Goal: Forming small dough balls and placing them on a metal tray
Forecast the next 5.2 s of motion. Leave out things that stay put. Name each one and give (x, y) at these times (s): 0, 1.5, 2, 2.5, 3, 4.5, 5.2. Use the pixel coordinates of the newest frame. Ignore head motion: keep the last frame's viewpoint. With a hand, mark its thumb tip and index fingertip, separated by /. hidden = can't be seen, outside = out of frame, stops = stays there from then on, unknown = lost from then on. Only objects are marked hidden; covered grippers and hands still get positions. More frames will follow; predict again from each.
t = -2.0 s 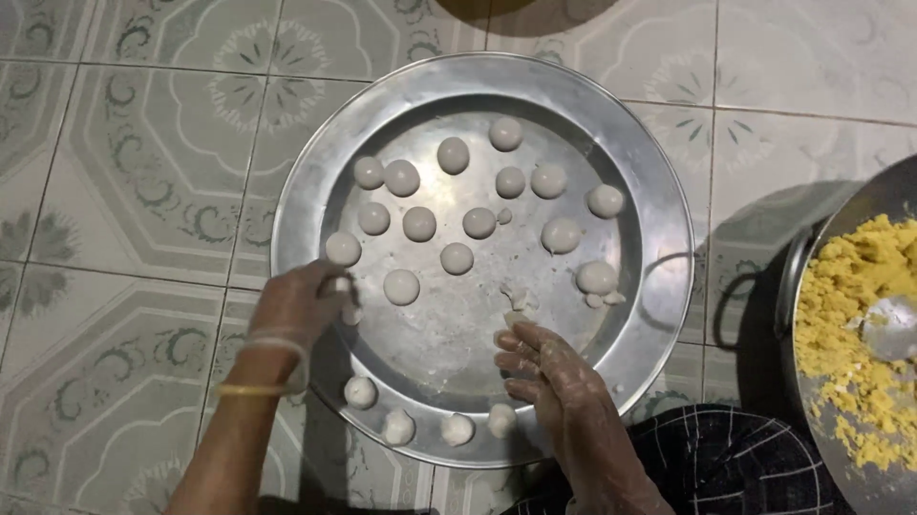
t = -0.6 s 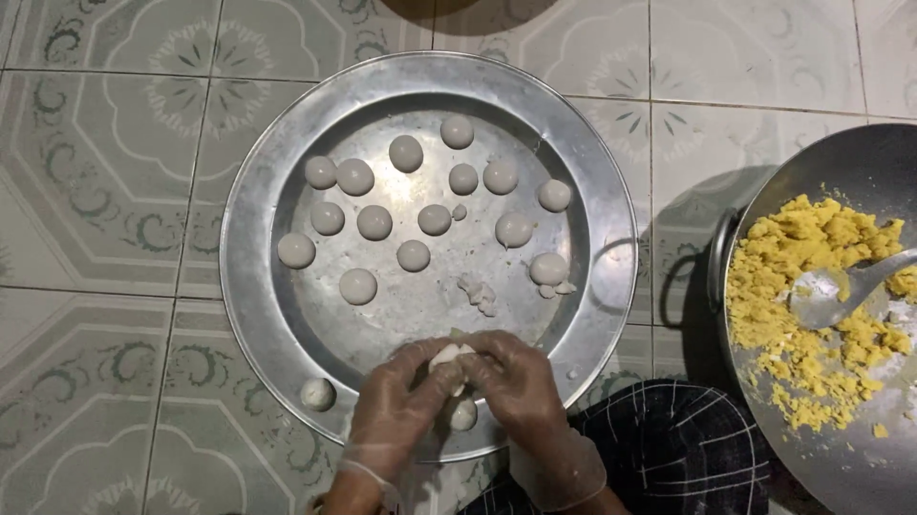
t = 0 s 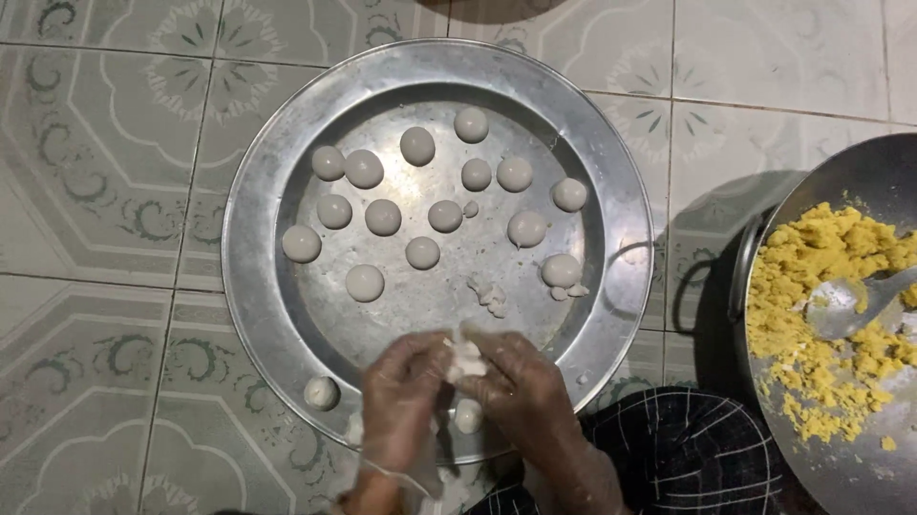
white dough ball: (463, 359) (411, 360) (431, 358) (432, 363) (476, 372) (456, 341) (456, 344)
pinch of yellow filling: hidden hidden hidden (796, 346) (801, 370) (457, 336) (460, 341)
left hand: (448, 351)/(449, 340) (404, 344)/(407, 329) (429, 354)/(427, 332) (438, 359)/(432, 335) (462, 359)/(473, 343) (462, 349)/(456, 319) (460, 350)/(455, 321)
right hand: (461, 384)/(472, 334) (581, 391)/(610, 328) (750, 343)/(769, 312) (803, 362)/(793, 340) (799, 392)/(794, 375) (464, 359)/(458, 345) (475, 355)/(466, 340)

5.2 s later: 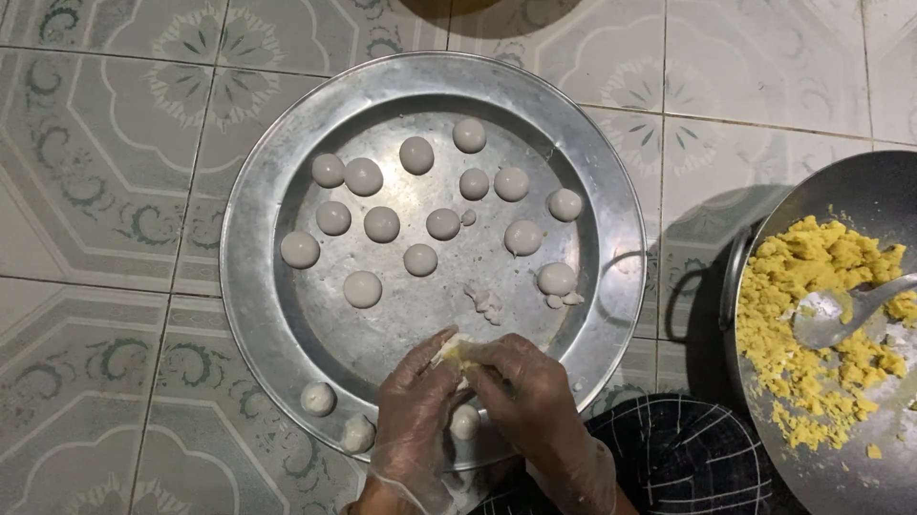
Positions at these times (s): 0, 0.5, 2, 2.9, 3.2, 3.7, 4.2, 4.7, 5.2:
left hand: (458, 362)/(453, 333) (456, 358)/(451, 330) (439, 345)/(448, 321) (448, 356)/(449, 327) stops
right hand: (473, 367)/(465, 352) (481, 360)/(477, 345) (450, 371)/(436, 355) (460, 367)/(466, 322) (463, 370)/(461, 325) (462, 369)/(458, 329) (461, 369)/(458, 331) (461, 370)/(451, 339) (460, 368)/(453, 340)

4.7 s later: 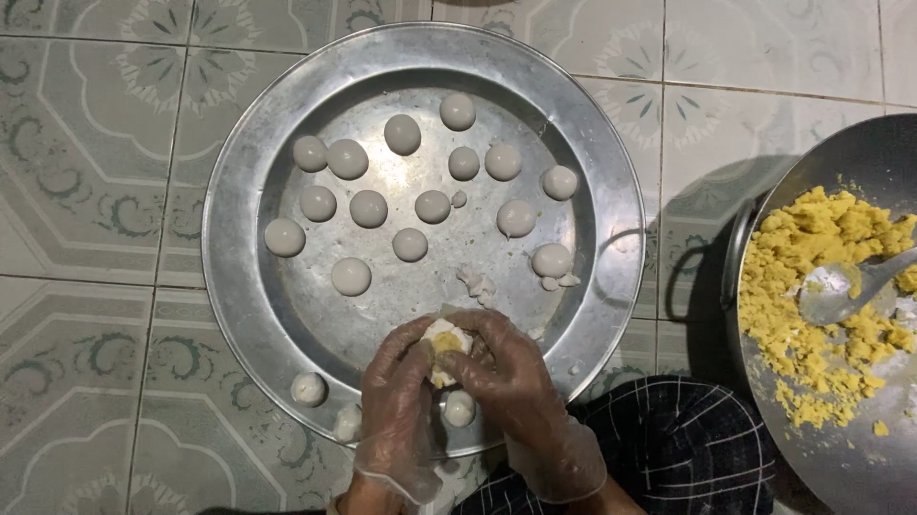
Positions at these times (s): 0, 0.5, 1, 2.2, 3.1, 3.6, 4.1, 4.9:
right hand: (448, 357)/(438, 326) (447, 355)/(440, 326) (453, 359)/(439, 326) (451, 361)/(432, 327) (452, 362)/(439, 324) (462, 351)/(454, 312) stops

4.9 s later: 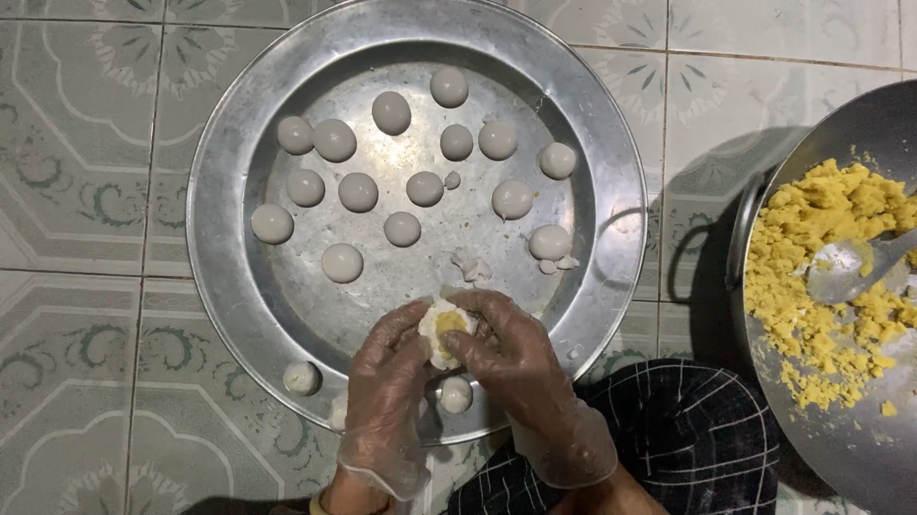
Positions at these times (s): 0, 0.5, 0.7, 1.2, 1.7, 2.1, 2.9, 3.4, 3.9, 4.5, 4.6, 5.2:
white dough ball: (447, 330) (447, 329) (447, 331) (450, 331) (451, 332) (443, 338) (442, 338) (441, 340) (440, 327) (429, 355) stops
left hand: (434, 337)/(427, 309) (430, 331)/(426, 308) (429, 329)/(428, 312) (436, 338)/(423, 301) (430, 340)/(445, 293) (409, 319)/(443, 293) (440, 336)/(435, 314) (424, 330)/(437, 302) (410, 317)/(433, 287) (410, 322)/(435, 321) (410, 316)/(433, 316) (369, 327)/(434, 294)
right hand: (453, 339)/(443, 300) (451, 337)/(438, 302) (448, 343)/(438, 306) (454, 339)/(440, 303) (454, 339)/(445, 302) (449, 342)/(445, 303) (449, 342)/(436, 316) (451, 342)/(448, 309) (443, 355)/(447, 308) (423, 365)/(411, 335) (415, 380)/(411, 327) (447, 373)/(433, 310)

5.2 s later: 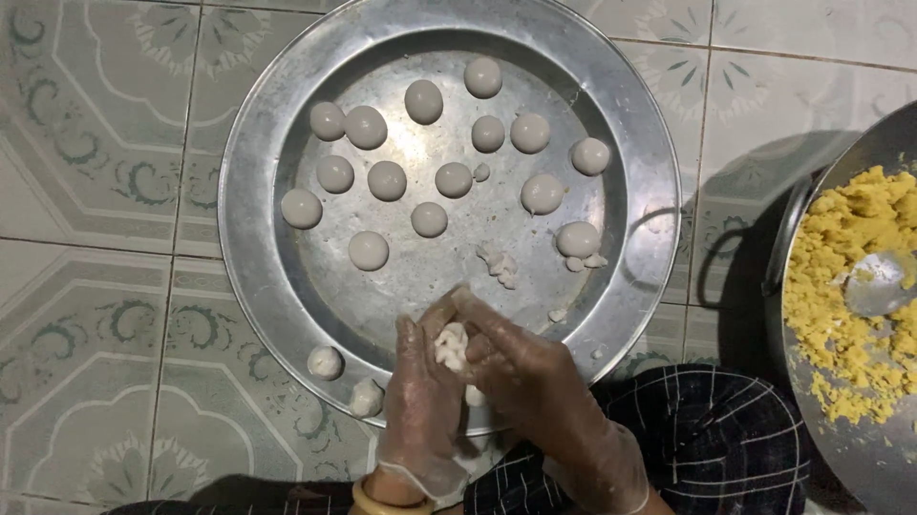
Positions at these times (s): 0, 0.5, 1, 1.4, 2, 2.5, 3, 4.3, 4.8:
white dough ball: (453, 346) (456, 341) (436, 362) (441, 360) (456, 337) (544, 341) (497, 340) (544, 346) hidden
left hand: (398, 319)/(462, 289) (424, 371)/(450, 301) (391, 310)/(430, 331) (393, 317)/(434, 333) (405, 368)/(457, 325) (386, 331)/(437, 269) (479, 322)/(495, 301) (407, 312)/(445, 289) (466, 328)/(408, 261)
right hand: (474, 369)/(464, 306) (460, 368)/(462, 371) (460, 382)/(446, 364) (473, 378)/(471, 363) (477, 349)/(465, 315) (551, 280)/(530, 329) (529, 337)/(521, 308) (541, 278)/(542, 335) (529, 385)/(448, 311)

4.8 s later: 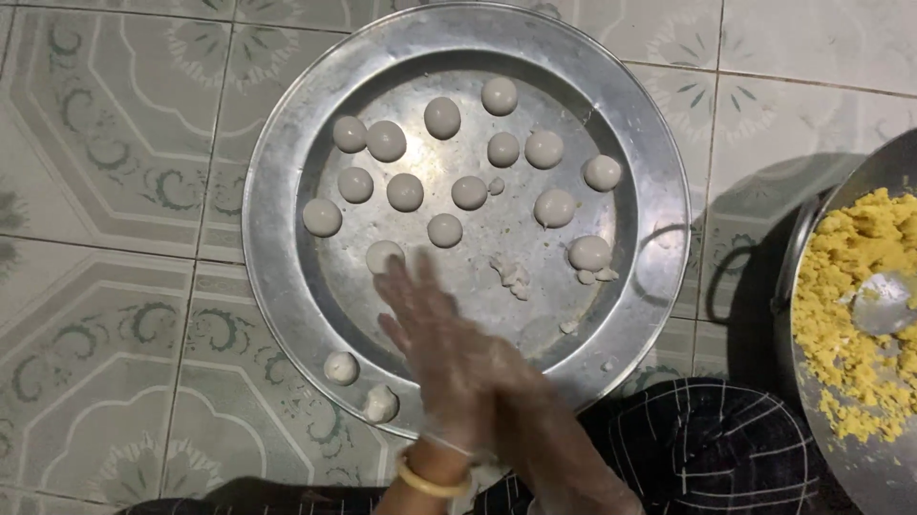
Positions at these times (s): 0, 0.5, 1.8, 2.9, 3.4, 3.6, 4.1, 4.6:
white dough ball: hidden hidden hidden (465, 358) (487, 346) (537, 343) hidden hidden
left hand: (482, 332)/(426, 266) (430, 273)/(480, 324) (498, 312)/(458, 282) (450, 321)/(463, 324) (451, 342)/(495, 311) (482, 327)/(459, 267) (416, 324)/(416, 271) (509, 336)/(452, 282)
right hand: (540, 390)/(462, 316) (505, 335)/(473, 334) (521, 349)/(471, 298) (474, 370)/(464, 355) (483, 358)/(481, 306) (550, 310)/(520, 328) (499, 335)/(468, 282) (508, 346)/(484, 289)

